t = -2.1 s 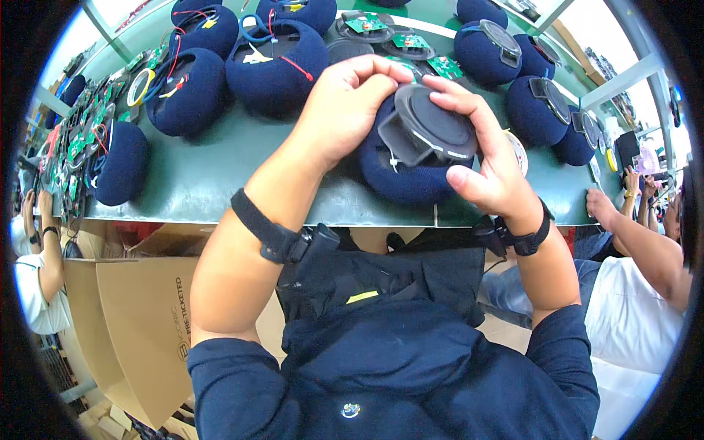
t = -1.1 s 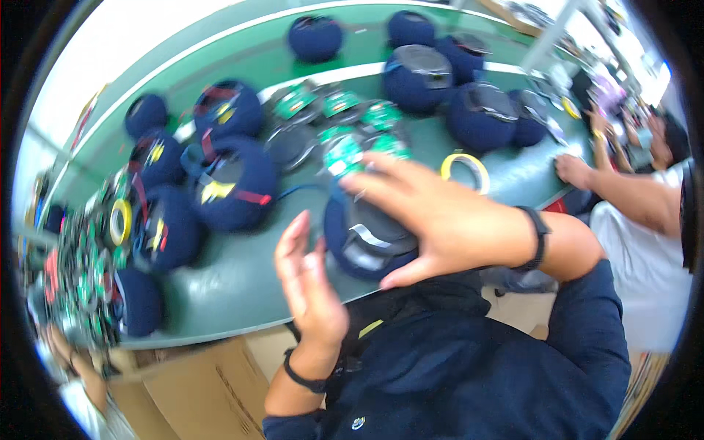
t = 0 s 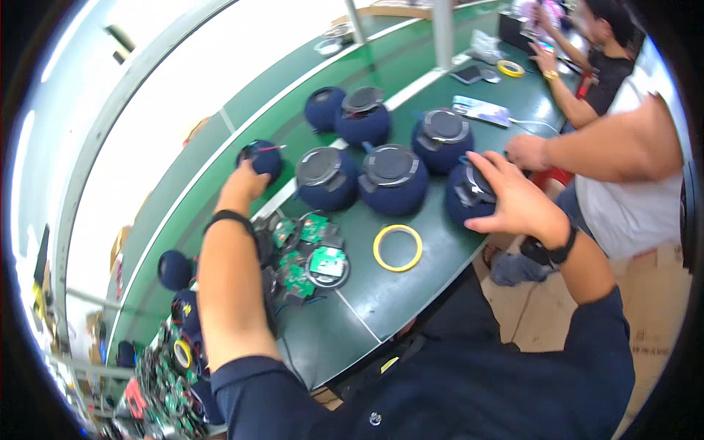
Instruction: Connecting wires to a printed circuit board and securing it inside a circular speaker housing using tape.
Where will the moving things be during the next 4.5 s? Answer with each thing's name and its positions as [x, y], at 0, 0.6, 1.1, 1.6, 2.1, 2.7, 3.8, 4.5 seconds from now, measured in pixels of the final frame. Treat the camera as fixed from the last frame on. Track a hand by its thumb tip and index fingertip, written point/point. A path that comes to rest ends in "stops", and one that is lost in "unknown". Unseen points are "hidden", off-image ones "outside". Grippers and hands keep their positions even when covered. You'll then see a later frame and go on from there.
navy fabric speaker housing: [475, 196] [497, 186] stops
black round cover with circuit board: [480, 185] [506, 172] [503, 178] stops
navy fabric speaker housing with red wires: [260, 161] [251, 151] [317, 338] [316, 327] stops
navy fabric speaker housing: [174, 269] [174, 269] [174, 269] [174, 269] [174, 269] [197, 241] [189, 236] [201, 235]
left hand: [269, 175]/[252, 158] [265, 183]/[235, 169] [333, 377]/[308, 363] [297, 375]/[290, 369] [205, 317]/[194, 316] [208, 243]/[176, 232] [200, 231]/[169, 223] [125, 224]/[131, 218]
right hand: [479, 225]/[476, 155] [508, 207]/[505, 147] [493, 216]/[492, 146] [360, 99]/[367, 79] [352, 113]/[352, 84] [419, 312]/[428, 306] [421, 321]/[424, 307] [418, 310]/[419, 301]

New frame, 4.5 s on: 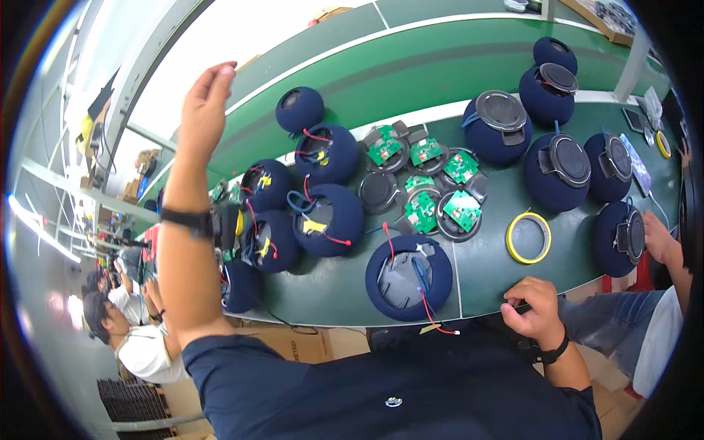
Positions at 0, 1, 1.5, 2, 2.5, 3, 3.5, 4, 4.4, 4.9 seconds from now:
navy fabric speaker housing with red wires: [408, 277] [408, 277] [412, 278] [425, 295] [451, 299] [445, 304] [433, 296] [462, 288] stops
left hand: [225, 75]/[234, 71] outside [423, 312]/[395, 280] [417, 329]/[377, 274] [417, 340]/[420, 327] [409, 303]/[411, 294] [382, 261]/[385, 257] [379, 265]/[379, 252] [382, 269]/[380, 252] [387, 276]/[380, 253]
right hand: [501, 307]/[508, 299] [502, 289]/[506, 283] [481, 298]/[484, 288] [458, 326]/[477, 254] [470, 303]/[470, 255] [454, 305]/[450, 257] [446, 308]/[444, 259] [445, 313]/[444, 266] stops

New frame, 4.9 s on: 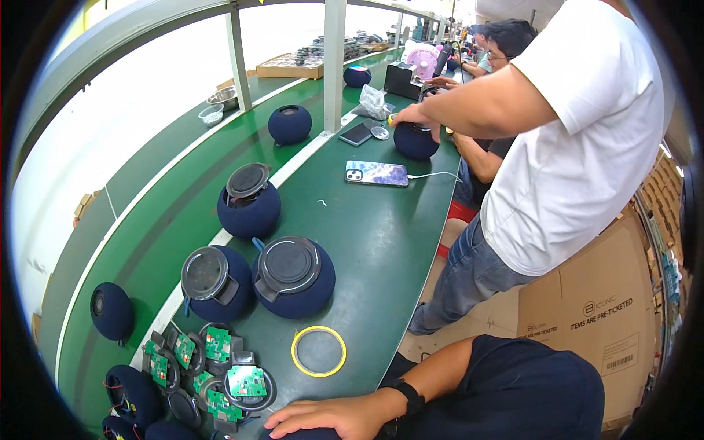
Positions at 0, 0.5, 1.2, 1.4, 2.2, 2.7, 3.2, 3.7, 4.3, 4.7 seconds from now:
navy fabric speaker housing with red wires: [303, 434] [301, 435] [301, 439] outside outside outside outside [310, 436] [305, 427] [310, 427]
left hand: outside outside outside outside outside outside outside outside/[248, 435] outside outside

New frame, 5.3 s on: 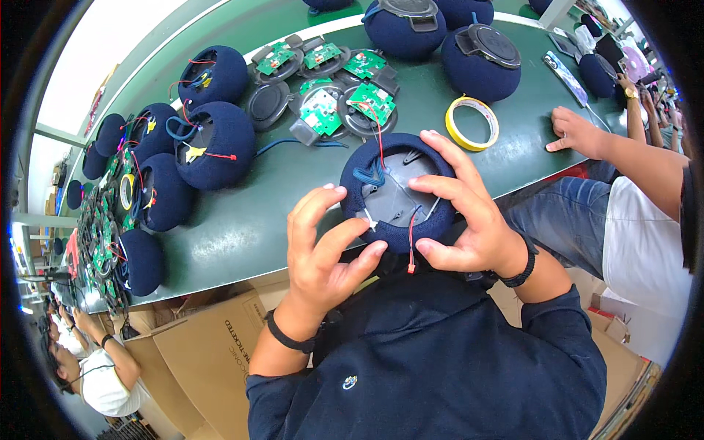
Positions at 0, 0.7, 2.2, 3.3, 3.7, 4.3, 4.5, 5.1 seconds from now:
navy fabric speaker housing with red wires: [398, 192] [403, 191] [400, 192] [411, 184] stops
black round cover with circuit board: [320, 113] [320, 113] [320, 113] [280, 106] [314, 171] [338, 222] [354, 239] [351, 200]
left hand: [377, 242]/[356, 217] [378, 241]/[376, 211] [328, 151]/[327, 128] [286, 99]/[256, 76] [304, 186]/[266, 139] [326, 228]/[309, 145] [333, 247]/[343, 170] [345, 198]/[350, 136]
right hand: [419, 247]/[416, 177] [407, 244]/[412, 192] [421, 215]/[419, 208] [423, 194]/[408, 177] [406, 216]/[400, 205] [409, 219]/[402, 208] [408, 229]/[402, 220] [400, 228]/[406, 218]

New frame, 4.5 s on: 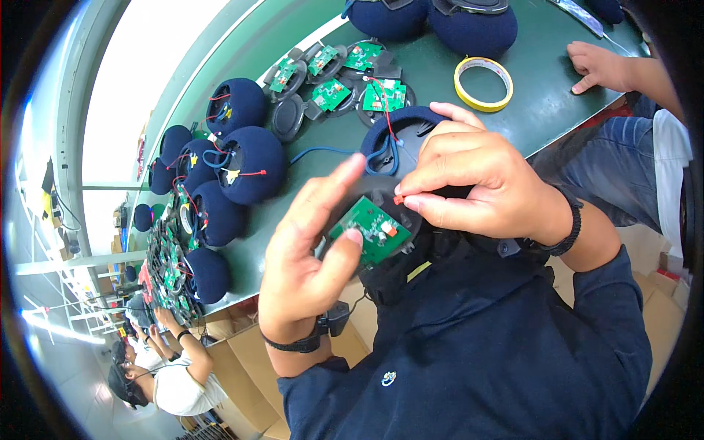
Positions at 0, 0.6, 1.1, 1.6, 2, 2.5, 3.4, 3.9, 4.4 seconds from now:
black round cover with circuit board: [370, 225] [358, 190] [360, 189] [367, 187] [377, 189] [369, 185] [365, 212] [352, 203] [349, 196]
left hand: [351, 236]/[347, 165] [350, 190]/[342, 134] [355, 185]/[347, 131] [363, 184]/[359, 129] [369, 187]/[365, 132] [354, 179]/[337, 131] [367, 233]/[323, 187] [348, 213]/[307, 174] [350, 210]/[308, 165]
right hand: [418, 209]/[411, 201] [413, 209]/[415, 198] [424, 207]/[418, 195] [420, 196]/[417, 152] [413, 203]/[400, 135] [413, 197]/[395, 137] [363, 89]/[349, 97] [392, 154]/[383, 147] [399, 193]/[398, 178]

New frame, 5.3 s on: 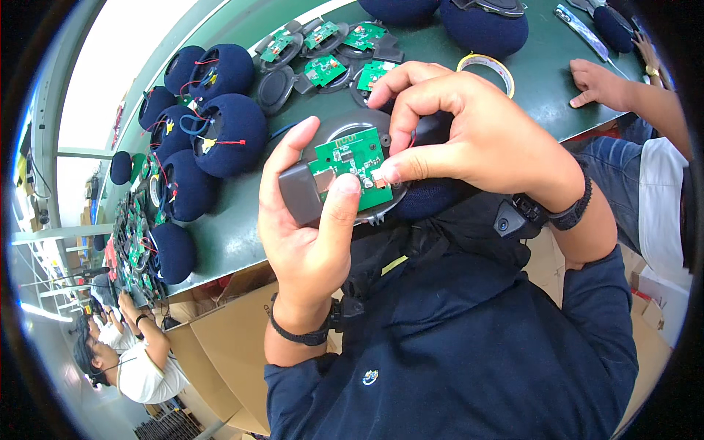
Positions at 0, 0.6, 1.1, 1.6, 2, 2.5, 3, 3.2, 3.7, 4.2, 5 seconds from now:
navy fabric speaker housing with red wires: [420, 167] [420, 167] [420, 167] [420, 167] [405, 163] [411, 160] [401, 156] [400, 158] [480, 88] [561, 17] outside
black round cover with circuit board: [348, 168] [350, 130] [426, 83] [389, 103] [345, 153] [335, 147] [316, 145] [342, 134] [520, 33] outside outside
left hand: [352, 182]/[307, 124] [351, 161]/[302, 94] [353, 171]/[354, 141] [361, 85]/[365, 83] [369, 86]/[371, 82] [370, 90]/[376, 82] [283, 89]/[307, 71] [267, 98]/[293, 75] [254, 111]/[279, 84] [269, 110]/[291, 84] [406, 148]/[385, 108]
right hand: [393, 178]/[407, 152] [413, 147]/[380, 68] [453, 119]/[449, 53] [447, 131]/[432, 68] [440, 187]/[401, 143] [439, 202]/[411, 138] [435, 207]/[404, 99] [413, 216]/[381, 99] [485, 166]/[480, 17] [534, 1]/outside [480, 130]/[481, 110]

